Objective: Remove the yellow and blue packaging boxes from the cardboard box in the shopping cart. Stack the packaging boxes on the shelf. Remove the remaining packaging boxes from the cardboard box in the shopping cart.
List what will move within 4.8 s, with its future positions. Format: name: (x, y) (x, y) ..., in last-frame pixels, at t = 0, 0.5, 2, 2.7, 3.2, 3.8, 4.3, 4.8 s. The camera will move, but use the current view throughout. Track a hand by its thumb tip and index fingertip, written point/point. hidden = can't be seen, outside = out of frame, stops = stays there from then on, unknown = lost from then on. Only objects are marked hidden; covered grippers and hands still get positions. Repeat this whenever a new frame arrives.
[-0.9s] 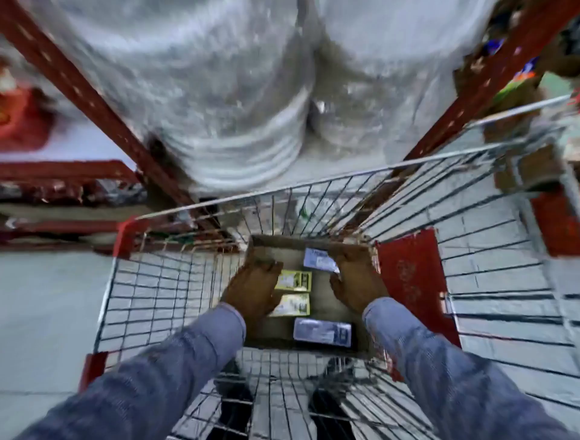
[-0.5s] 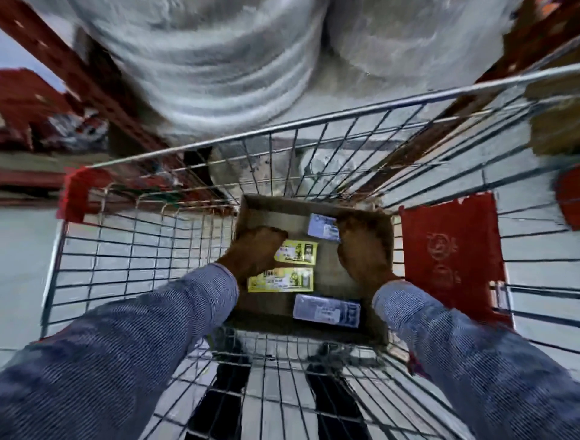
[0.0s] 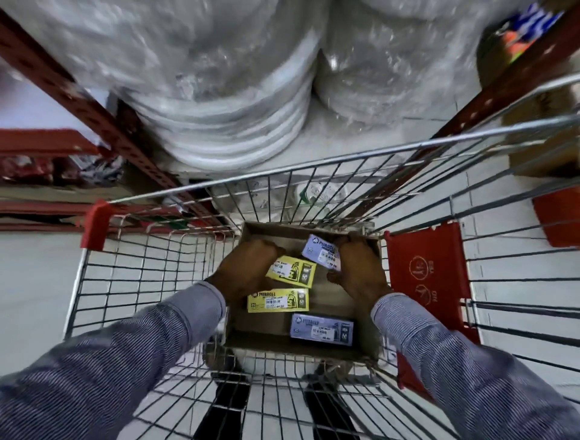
yellow packaging box: (288, 269) (131, 172) hidden hidden hidden hidden hidden hidden
blue packaging box: (324, 253) (415, 19) hidden hidden hidden hidden hidden hidden
yellow packaging box: (278, 300) (278, 300) (278, 300) (278, 300) (278, 300) (278, 300) (291, 298) (288, 287)
left hand: (288, 285)/(288, 259) (81, 234)/(95, 135) unknown
right hand: (329, 277)/(337, 247) (439, 158)/(472, 52) unknown

